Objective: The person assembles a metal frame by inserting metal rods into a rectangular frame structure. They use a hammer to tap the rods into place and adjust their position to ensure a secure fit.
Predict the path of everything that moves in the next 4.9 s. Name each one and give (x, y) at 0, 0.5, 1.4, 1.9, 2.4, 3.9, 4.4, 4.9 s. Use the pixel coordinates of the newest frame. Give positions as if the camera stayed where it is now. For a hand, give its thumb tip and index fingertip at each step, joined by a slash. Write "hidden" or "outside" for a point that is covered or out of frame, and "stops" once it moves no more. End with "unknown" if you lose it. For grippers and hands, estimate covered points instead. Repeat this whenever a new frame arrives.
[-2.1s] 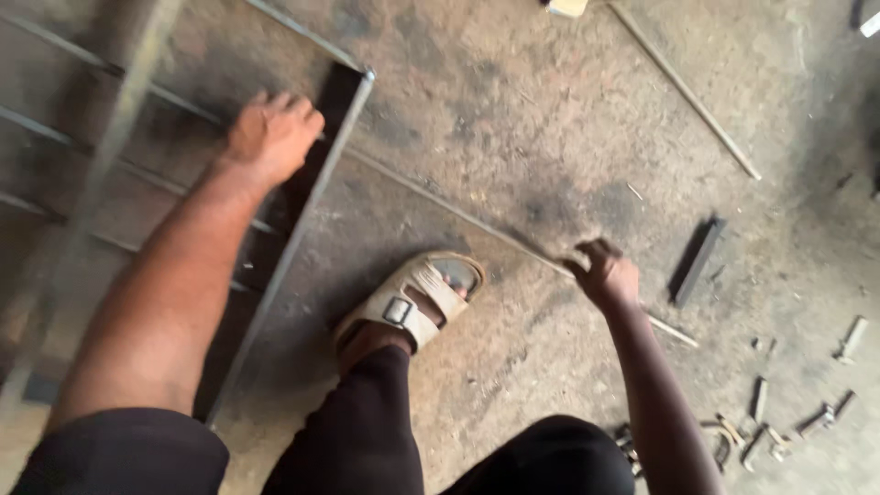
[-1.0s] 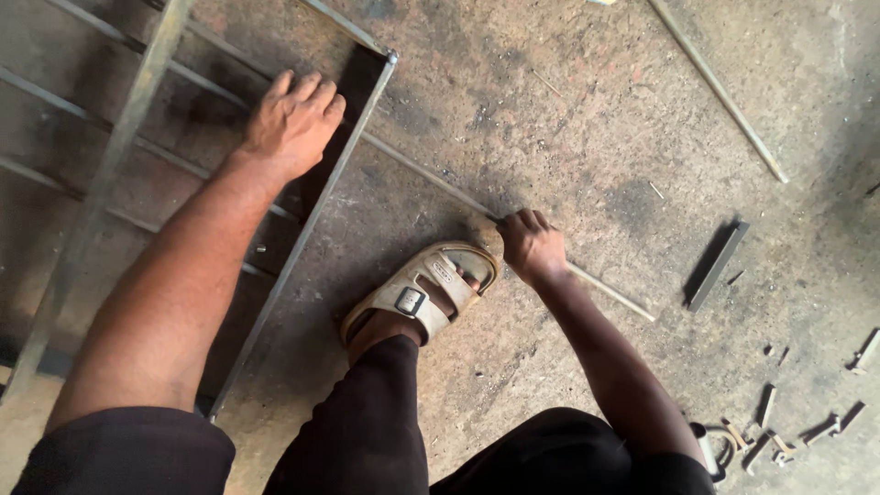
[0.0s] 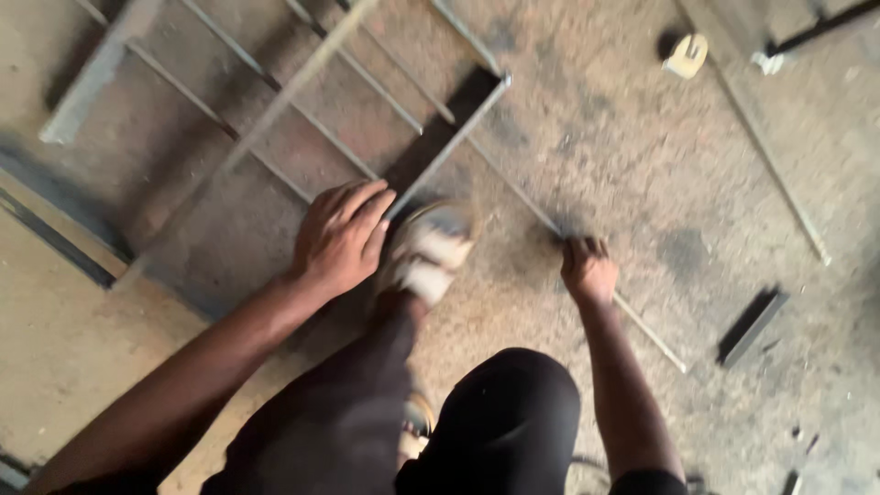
thin metal rod: (495, 168) (470, 193) (495, 173) (481, 187) (492, 183) (480, 159) (485, 172) (482, 177)
thin metal rod: (220, 34) (220, 34) (220, 34) (220, 34) (220, 34) (220, 34) (220, 34) (12, 178)
left hand: (381, 221)/(386, 190) (80, 81)/(24, 53) (90, 32)/(63, 39) (64, 120)/(46, 137) (75, 87)/(54, 100) (9, 102)/outside (271, 243)/(259, 282) (270, 232)/(269, 244)
right hand: (567, 244)/(568, 243) (535, 255)/(540, 256) (543, 254)/(548, 252) (541, 257)/(547, 257) (546, 259)/(550, 251) (541, 257)/(548, 250) (554, 263)/(563, 258) (544, 264)/(550, 257)

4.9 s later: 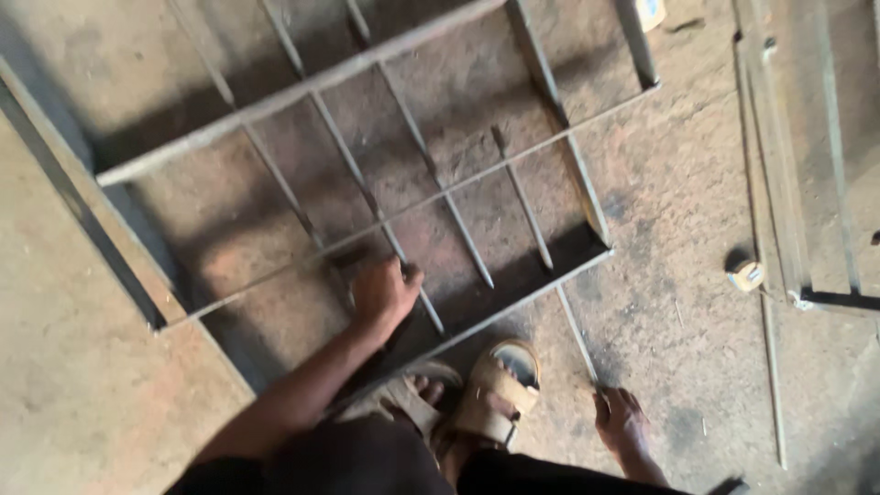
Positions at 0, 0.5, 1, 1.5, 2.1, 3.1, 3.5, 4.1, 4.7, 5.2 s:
thin metal rod: (564, 300) (557, 295) (562, 302) (554, 291) (521, 261) (512, 247) (517, 247) (511, 250) (512, 248) (518, 246)
thin metal rod: (389, 80) (389, 80) (390, 103) (392, 114) stops
thin metal rod: (334, 131) (350, 168) stops
left hand: (416, 263)/(399, 272) (456, 221)/(428, 238) (477, 246)/(459, 261) (501, 262)/(464, 273) (449, 107)/(449, 71) (391, 79)/(380, 74) (391, 80)/(379, 77) (381, 87)/(377, 77) (389, 78)/(378, 71) (386, 83)/(382, 69)
right hand: (596, 393)/(600, 389) (592, 388)/(599, 385) (592, 394)/(597, 388) (592, 389)/(596, 387) (574, 363)/(574, 363) (567, 345)/(561, 348) (574, 348)/(572, 350) (572, 347)/(568, 345) (567, 344)/(563, 343) (563, 334)/(562, 336)

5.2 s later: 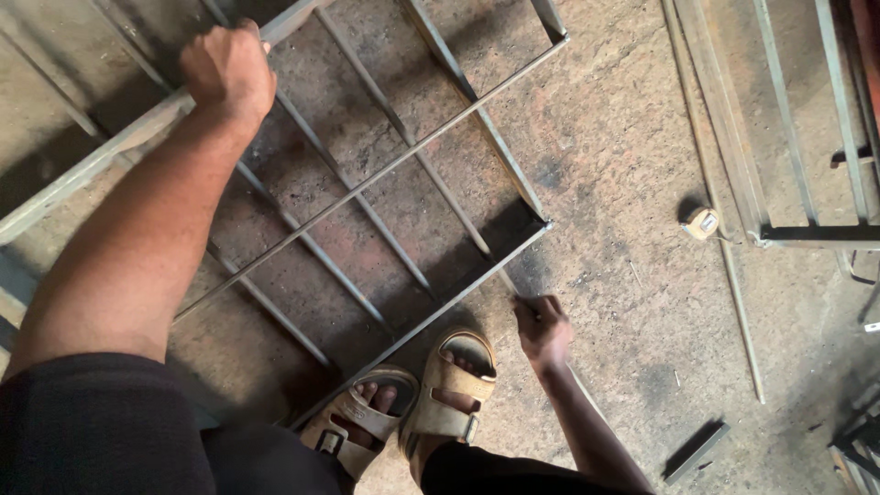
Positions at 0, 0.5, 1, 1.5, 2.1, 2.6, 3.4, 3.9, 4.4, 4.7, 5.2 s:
thin metal rod: (461, 216) (428, 164) (379, 107) (379, 82) (355, 64) (348, 57) (300, 44) (301, 32) (294, 30) (297, 35) (307, 39)
left hand: (258, 61)/(248, 44) (238, 41)/(231, 33) (234, 26)/(232, 23) (225, 28)/outside (219, 42)/(217, 28) (218, 34)/(218, 12) outside outside outside outside outside
right hand: (521, 302)/(520, 303) (537, 320)/(552, 304) (500, 287)/(502, 276) (518, 290)/(514, 289) (510, 286)/(510, 283) (503, 294)/(502, 292) (487, 299)/(492, 300) (485, 303)/(487, 301) (491, 302)/(491, 303) stops

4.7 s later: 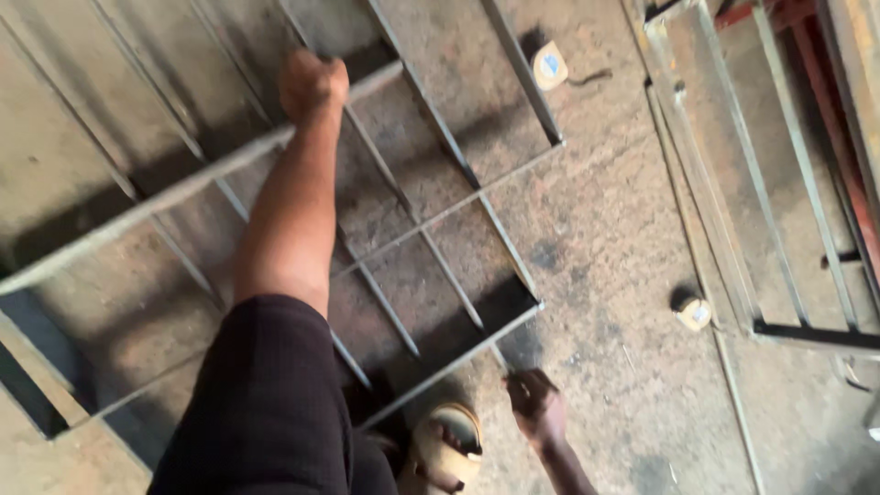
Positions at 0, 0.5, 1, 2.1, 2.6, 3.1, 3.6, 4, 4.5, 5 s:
thin metal rod: (371, 148) (376, 153) (375, 163) (385, 215) (362, 206) (385, 195) (372, 187) (372, 198) (423, 176) (423, 176)
thin metal rod: (705, 296) (705, 296) (705, 296) (705, 296) (705, 296) (705, 296) (705, 296) (705, 296) (659, 289) (641, 267)
right hand: (513, 385)/(508, 385) (509, 388)/(511, 389) (510, 386)/(505, 383) (499, 381)/(508, 387) (513, 407)/(524, 388) (510, 384)/(510, 384) (521, 405)/(536, 393) (669, 364)/(693, 358) (670, 377)/(679, 386) (681, 377)/(689, 399)

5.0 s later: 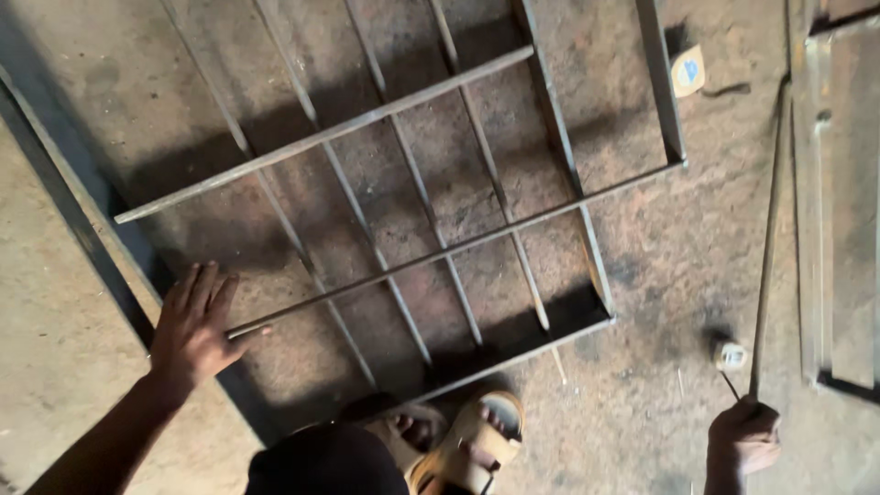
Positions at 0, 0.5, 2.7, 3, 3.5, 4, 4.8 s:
thin metal rod: (763, 302) (752, 359) outside outside outside outside outside
left hand: (269, 329)/(231, 275) (279, 285)/(241, 268) unknown
right hand: (750, 386)/(746, 406) (716, 493)/outside outside outside outside outside outside

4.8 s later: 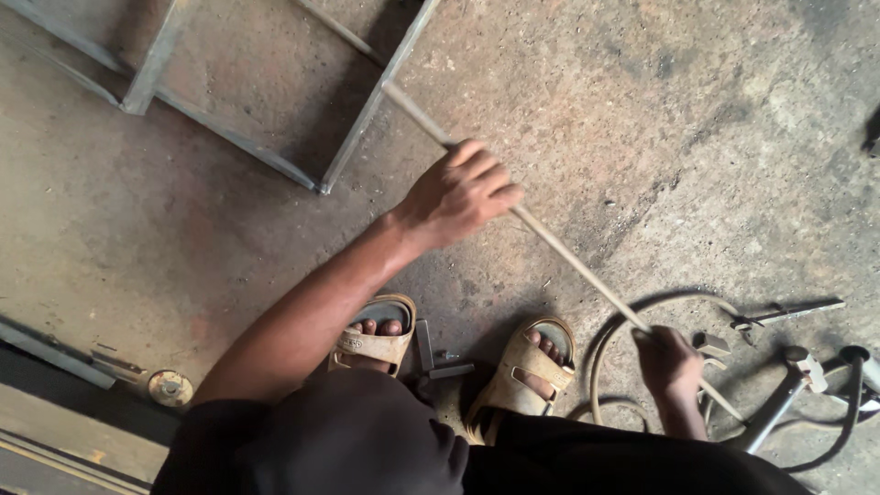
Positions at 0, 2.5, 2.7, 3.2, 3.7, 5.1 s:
thin metal rod: (564, 252) (577, 222) (575, 236) (550, 233) (589, 243) (606, 280)
right hand: (638, 324)/(643, 330) (573, 240)/(584, 227) (624, 292)/(635, 273) (581, 241)/(593, 231) (645, 276)/(660, 269) (646, 314)/(653, 310)

